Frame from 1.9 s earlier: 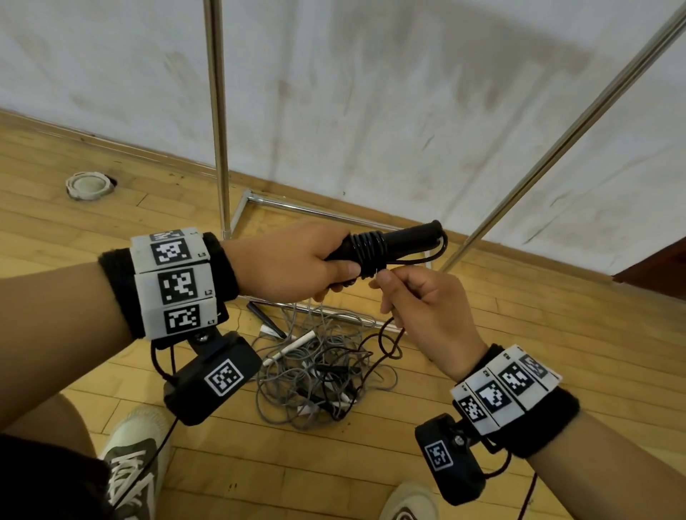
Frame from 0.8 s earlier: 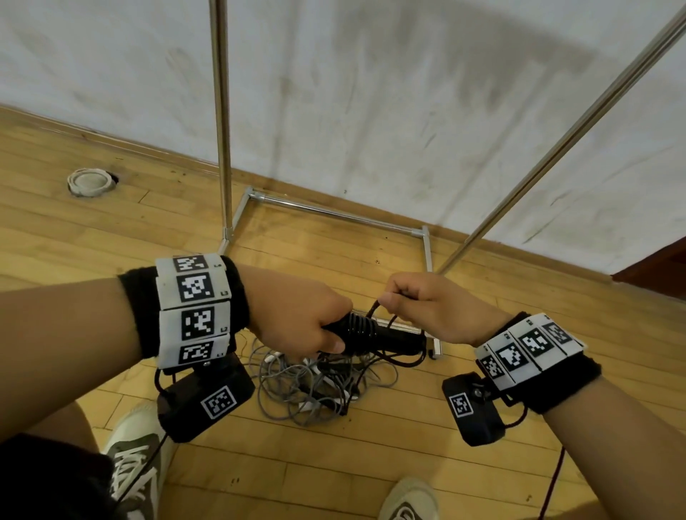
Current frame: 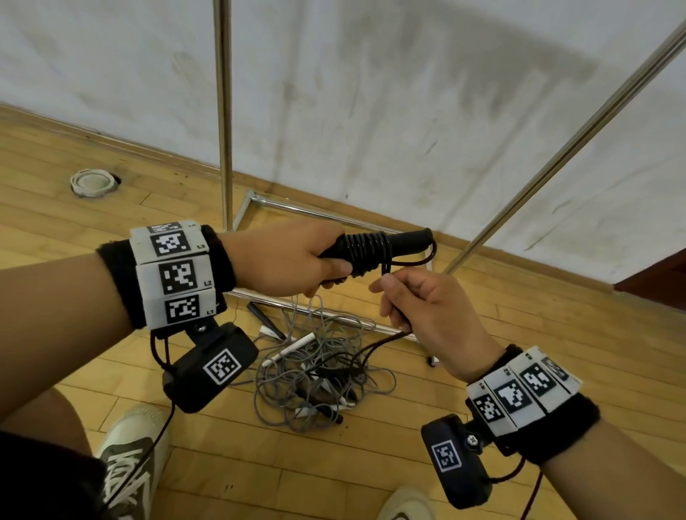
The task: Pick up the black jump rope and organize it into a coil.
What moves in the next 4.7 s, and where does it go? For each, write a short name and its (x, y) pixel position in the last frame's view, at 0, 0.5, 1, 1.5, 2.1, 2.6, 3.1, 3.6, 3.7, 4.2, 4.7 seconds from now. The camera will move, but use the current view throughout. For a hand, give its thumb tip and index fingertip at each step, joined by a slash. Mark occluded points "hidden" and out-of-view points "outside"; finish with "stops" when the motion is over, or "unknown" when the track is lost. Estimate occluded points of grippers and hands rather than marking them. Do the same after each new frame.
black jump rope: (367, 252) (377, 274) (373, 327) (352, 315) (360, 253) (375, 270) (371, 314) (359, 315) (358, 308) (360, 267) (363, 255)
left hand: (352, 262)/(345, 266) (356, 288)/(351, 290) (352, 337)/(345, 336) (335, 323)/(323, 315) (342, 263)/(333, 264) (354, 280)/(349, 281) (345, 324)/(339, 322) (337, 325)/(328, 319) (337, 319)/(327, 310) (344, 281)/(333, 275) (347, 269)/(332, 267)
right hand: (384, 276)/(371, 291) (383, 302)/(372, 299) (378, 323)/(368, 319) (383, 279)/(387, 301) (378, 270)/(374, 292) (392, 299)/(376, 304) (392, 322)/(397, 329) (393, 262)/(400, 308) (395, 262)/(403, 304) (387, 260)/(393, 285) (397, 264)/(393, 278)

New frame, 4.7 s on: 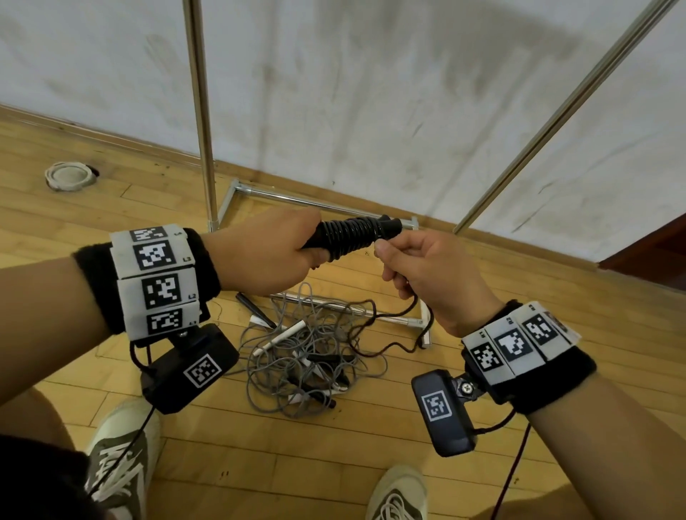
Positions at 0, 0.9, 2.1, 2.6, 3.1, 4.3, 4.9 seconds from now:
black jump rope: (345, 236) (359, 266) (345, 233) (350, 232) (353, 266) (341, 235) (347, 226)
left hand: (330, 251)/(314, 250) (331, 278)/(329, 282) (327, 248)/(317, 248) (330, 248)/(329, 250) (327, 279)/(324, 279) (323, 248)/(312, 250) (326, 241)/(326, 246)
right hand: (379, 244)/(376, 259) (377, 286)/(372, 292) (385, 255)/(380, 251) (377, 274)/(360, 266) (369, 288)/(367, 295) (370, 256)/(349, 269) (366, 261)/(347, 274)

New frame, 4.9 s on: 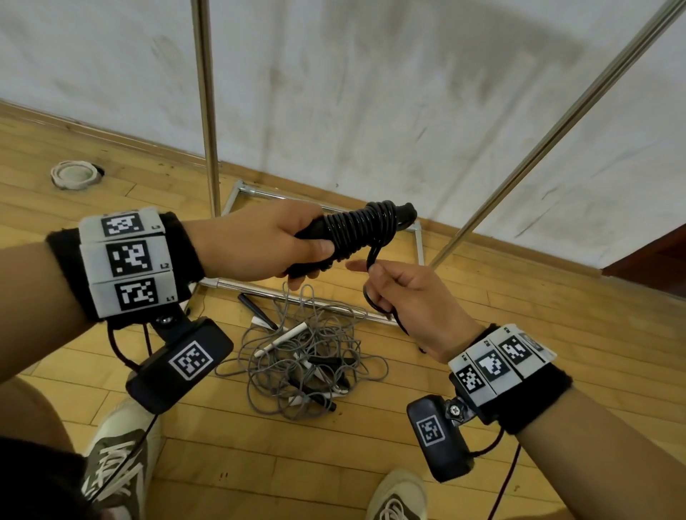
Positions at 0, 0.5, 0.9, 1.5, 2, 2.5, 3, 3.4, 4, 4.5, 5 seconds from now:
black jump rope: (352, 231) (363, 274) (357, 323) (337, 301) (341, 235) (344, 229) (358, 212) (365, 212) (367, 242) (350, 241) (339, 242)
left hand: (330, 245)/(331, 250) (336, 290)/(332, 293) (327, 331)/(321, 333) (318, 310)/(305, 304) (324, 250)/(314, 251) (330, 242)/(327, 249) (347, 232)/(353, 239) (356, 240)/(355, 240) (376, 237)/(355, 278) (381, 256)/(363, 256) (361, 271)/(361, 245)
right hand: (370, 265)/(351, 278) (371, 296)/(375, 300) (363, 298)/(362, 306) (365, 278)/(371, 296) (354, 288)/(354, 278) (362, 274)/(362, 272) (397, 221)/(375, 252) (380, 234)/(373, 246) (377, 271)/(371, 239) (336, 279)/(340, 272) (390, 261)/(388, 257)

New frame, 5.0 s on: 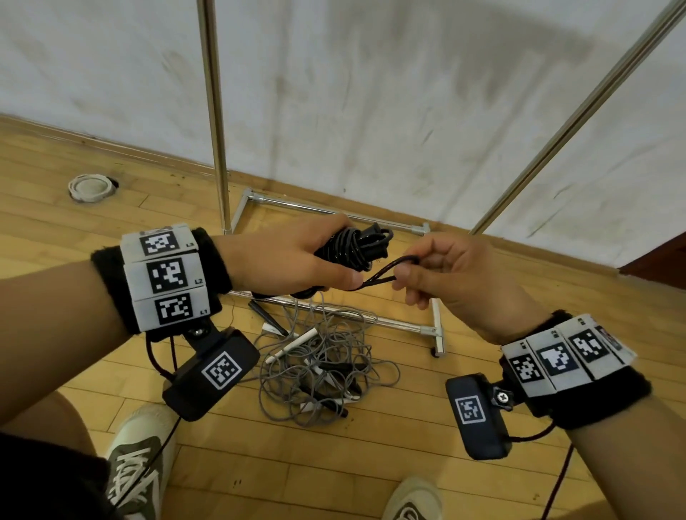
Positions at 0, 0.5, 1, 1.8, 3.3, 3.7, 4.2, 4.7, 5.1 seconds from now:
black jump rope: (346, 249) (352, 265) (348, 282) (352, 284) (343, 283) (335, 280) (331, 278) (353, 279) (319, 240)
left hand: (369, 277)/(368, 251) (385, 282)/(361, 264) (376, 298)/(349, 279) (386, 304)/(355, 292) (374, 250)/(372, 266) (370, 239)/(378, 256) (358, 259)/(371, 262) (357, 246)/(374, 239) (361, 172)/(365, 175)
right hand: (398, 267)/(396, 263) (386, 259)/(392, 260) (368, 274)/(382, 274) (373, 265)/(383, 269) (399, 222)/(392, 229) (377, 228)/(371, 221) (389, 210)/(383, 208) (386, 204)/(380, 201) (392, 179)/(397, 163)

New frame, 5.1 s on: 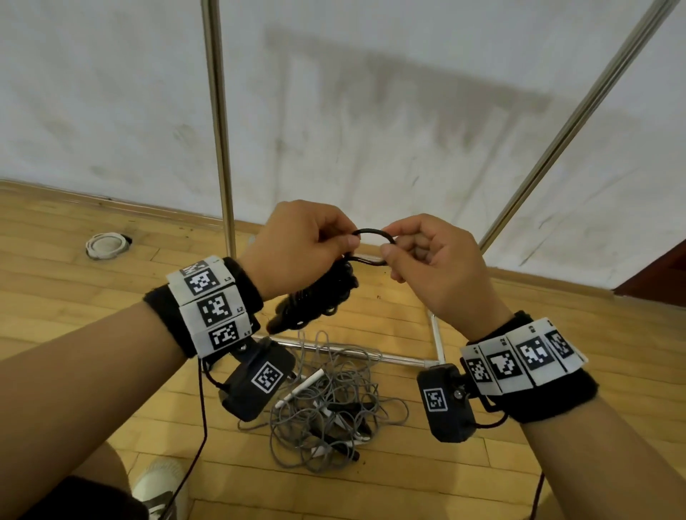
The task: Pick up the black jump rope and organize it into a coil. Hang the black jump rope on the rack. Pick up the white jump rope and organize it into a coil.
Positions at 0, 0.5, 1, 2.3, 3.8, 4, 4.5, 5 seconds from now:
black jump rope: (323, 293) (332, 80) outside outside stops
white-handled jump rope with gray cord: (311, 403) (311, 403) (311, 403) (311, 403) (327, 366) (332, 351) (377, 272) (482, 186)
left hand: (356, 237)/(358, 240) (351, 70)/(362, 60) outside (329, 285)/(321, 281) (309, 371)/(306, 376) (324, 350)/(320, 352) (340, 296)/(345, 304) (327, 316)/(324, 339)
right hand: (381, 244)/(384, 232) (378, 76)/(382, 70) outside (340, 272)/(343, 269) (346, 366)/(341, 360) (345, 356)/(338, 347) (395, 284)/(395, 277) (491, 204)/(484, 212)

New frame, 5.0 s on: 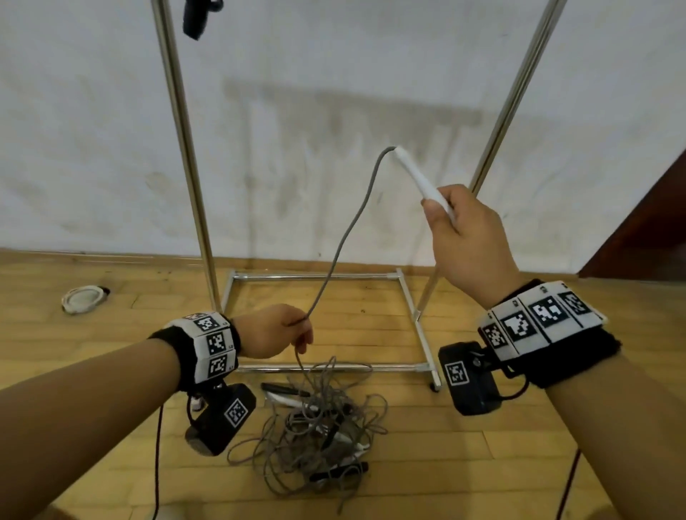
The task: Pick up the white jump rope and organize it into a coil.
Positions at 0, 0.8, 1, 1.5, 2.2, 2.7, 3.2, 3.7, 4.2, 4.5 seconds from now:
white-handled jump rope with gray cord: (418, 182) (329, 248) (343, 237) (405, 215) (344, 263) (385, 220) (388, 254) (356, 258) (403, 217) (400, 247)
left hand: (308, 322)/(308, 344) (329, 254)/(329, 272) (319, 273)/(317, 288) (302, 292)/(297, 313) (332, 273)/(333, 296) (291, 301)/(289, 317) (309, 282)/(313, 298) (330, 283)/(330, 300) (303, 314)/(299, 331) (299, 291)/(295, 308)
right hand: (429, 197)/(427, 205) (336, 267)/(326, 270) (349, 256)/(363, 271) (406, 234)/(411, 252) (347, 279)/(350, 287) (385, 236)/(389, 247) (390, 281)/(393, 272) (355, 276)/(359, 285) (395, 233)/(394, 242) (401, 264)/(399, 262)

